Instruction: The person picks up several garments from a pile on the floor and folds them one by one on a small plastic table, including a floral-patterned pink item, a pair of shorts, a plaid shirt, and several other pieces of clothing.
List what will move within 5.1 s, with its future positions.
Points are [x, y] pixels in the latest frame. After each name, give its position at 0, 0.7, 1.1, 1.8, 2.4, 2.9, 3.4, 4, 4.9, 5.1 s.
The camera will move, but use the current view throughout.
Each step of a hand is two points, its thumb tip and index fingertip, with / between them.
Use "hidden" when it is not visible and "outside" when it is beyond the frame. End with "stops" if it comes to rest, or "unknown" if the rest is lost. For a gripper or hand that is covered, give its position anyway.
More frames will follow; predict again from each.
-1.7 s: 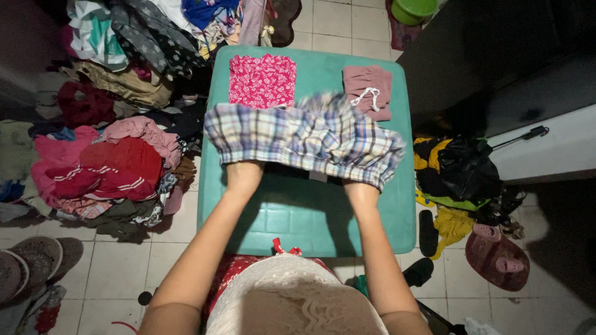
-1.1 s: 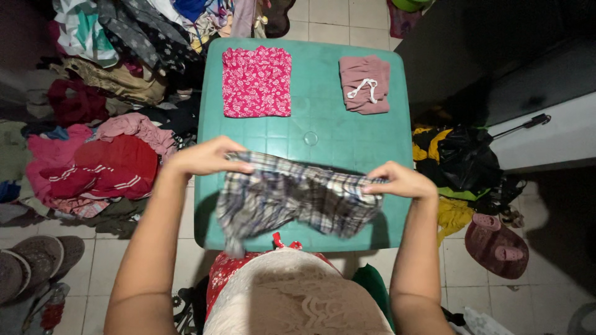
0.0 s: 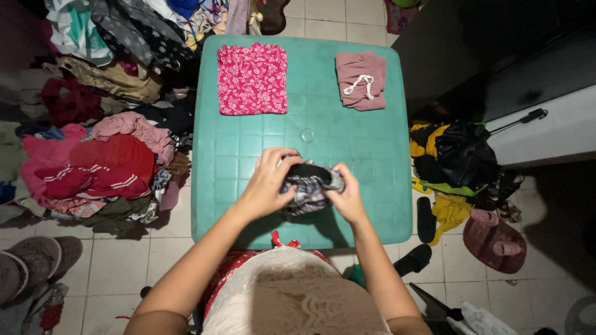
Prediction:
blue and white plaid shorts: [307, 188] [311, 190] [331, 150] [304, 178] [304, 167] [304, 178] [301, 177] [296, 170] stops
left hand: [295, 189]/[299, 161] [290, 183]/[282, 165] [289, 142]/[294, 132] [275, 211]/[273, 199] [283, 152]/[265, 142] [298, 163]/[297, 159] [280, 129]/[269, 126] [281, 153]/[262, 137] [271, 196]/[276, 170] [278, 200]/[276, 176]
right hand: [325, 189]/[330, 178] [356, 179]/[350, 171] [367, 162]/[370, 154] [321, 212]/[320, 205] [324, 154]/[327, 139] [302, 177]/[303, 141] [309, 159]/[310, 155] [314, 168]/[324, 162] [309, 183]/[319, 181] [305, 183]/[313, 184]

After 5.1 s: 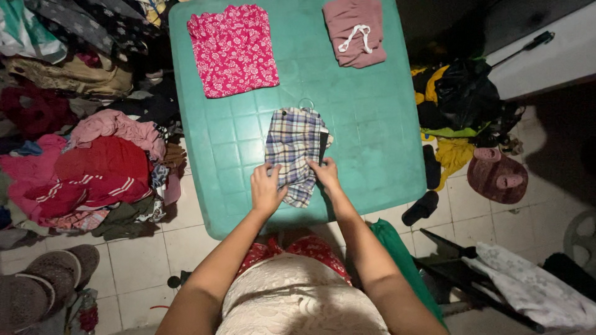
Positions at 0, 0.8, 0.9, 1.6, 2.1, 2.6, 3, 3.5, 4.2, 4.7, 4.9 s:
blue and white plaid shorts: [295, 155] [292, 161] [292, 160] [301, 171] [301, 177] [300, 177] [297, 178] [294, 168] stops
left hand: [285, 188]/[279, 164] [276, 175]/[266, 160] [276, 167]/[264, 153] [276, 145]/[270, 137] [300, 159]/[299, 137] [303, 138]/[295, 133] [303, 136]/[300, 135] [313, 203]/[311, 187] [302, 211]/[312, 191] [310, 218]/[315, 190] [312, 216]/[316, 189]
right hand: [310, 161]/[317, 161] [315, 150]/[329, 138] [306, 147]/[320, 128] [309, 146]/[315, 130] [310, 156]/[316, 150] [309, 160]/[326, 152] [313, 188]/[313, 186] [317, 184]/[319, 188] [316, 174]/[318, 174] [298, 165]/[307, 129] [299, 153]/[305, 140]

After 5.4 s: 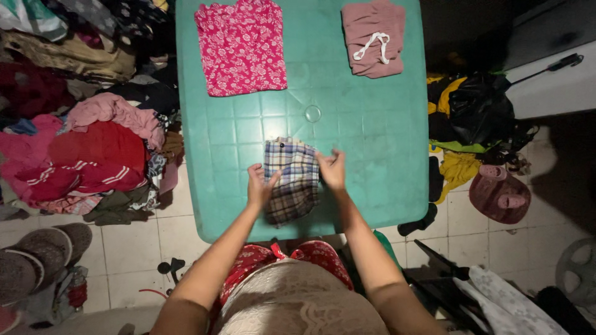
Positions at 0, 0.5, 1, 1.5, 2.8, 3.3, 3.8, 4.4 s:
blue and white plaid shorts: [292, 181] [302, 167] [376, 66] [376, 30] stops
left hand: [279, 173]/[260, 165] [289, 156]/[294, 151] [368, 91]/[360, 73] [379, 59]/[359, 42] [377, 60]/[383, 49] [373, 72]/[375, 67] [374, 69]/[371, 56] [400, 36]/[402, 13]
right hand: [317, 156]/[332, 152] [323, 154]/[322, 145] [404, 43]/[403, 39] [397, 1]/outside [379, 82]/[382, 80] [400, 57]/[401, 55] [399, 60]/[408, 55] [373, 63]/[393, 45]

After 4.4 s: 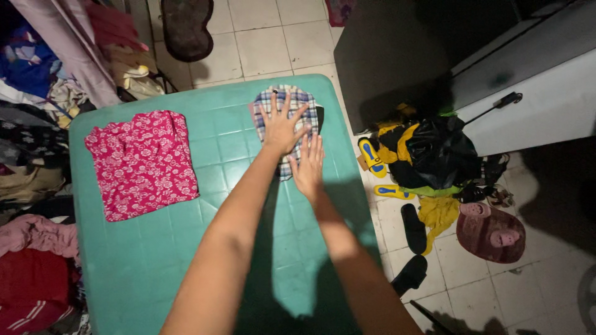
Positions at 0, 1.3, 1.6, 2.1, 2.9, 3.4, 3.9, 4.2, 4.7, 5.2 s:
red shorts with white stripes: [28, 315] [28, 315] [28, 315] [28, 315] [28, 315] [33, 317] outside outside [146, 297] [226, 267]
left hand: [310, 127]/[306, 103] [296, 109]/[282, 92] [294, 127]/[283, 107] [240, 250]/[231, 238] outside outside outside outside outside [152, 296]/[144, 294]
right hand: [290, 157]/[307, 135] [306, 133]/[311, 111] [307, 130]/[317, 110] [297, 220]/[313, 205] outside outside outside outside [113, 333]/[113, 316] [227, 290]/[228, 283]

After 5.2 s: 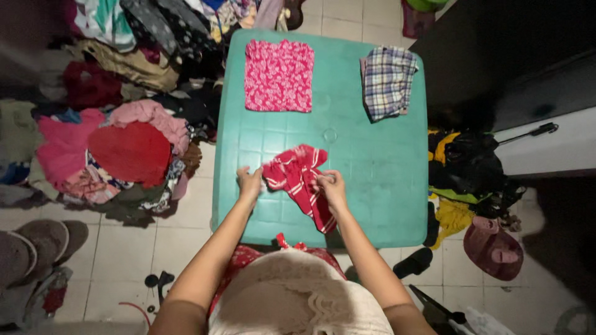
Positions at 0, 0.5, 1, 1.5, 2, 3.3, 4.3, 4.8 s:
red shorts with white stripes: [302, 181] [301, 179] [301, 188] [323, 132] [314, 165] [332, 158] [327, 166] [332, 179]
left hand: [260, 169]/[251, 168] [278, 177]/[276, 170] [288, 162]/[285, 154] [269, 143]/[270, 118] [272, 190]/[267, 186] [273, 152]/[261, 151] [262, 143]/[267, 142] [306, 159]/[298, 156]
right hand: [321, 178]/[323, 174] [298, 178]/[298, 168] [325, 172]/[324, 163] [393, 155]/[396, 134] [368, 205]/[362, 191] [438, 177]/[433, 181] [405, 179]/[412, 182] [382, 165]/[385, 172]

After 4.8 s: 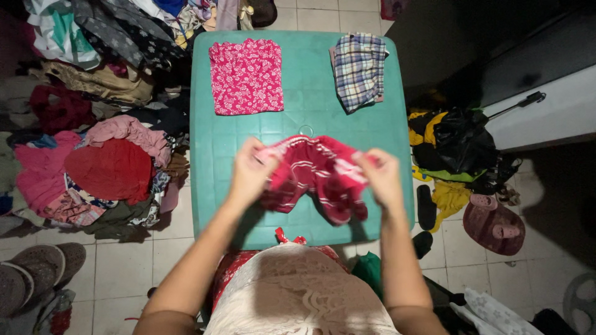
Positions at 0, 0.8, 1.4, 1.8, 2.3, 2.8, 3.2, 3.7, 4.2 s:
red shorts with white stripes: [312, 173] [316, 185] [323, 158] [310, 156] [305, 174] [306, 158] [331, 104] [314, 151] [310, 166]
left hand: [276, 158]/[267, 156] [295, 191]/[286, 177] [292, 139]/[297, 128] [281, 188]/[287, 174] [278, 214]/[278, 205] [293, 147]/[289, 143] [300, 90]/[304, 81] [286, 189]/[285, 182] [286, 179]/[281, 175]
right hand: [355, 157]/[358, 163] [344, 171]/[349, 159] [358, 145]/[359, 138] [339, 199]/[334, 192] [319, 208]/[319, 201] [329, 154]/[328, 150] [364, 105]/[362, 99] [336, 190]/[332, 182] [333, 179]/[335, 178]

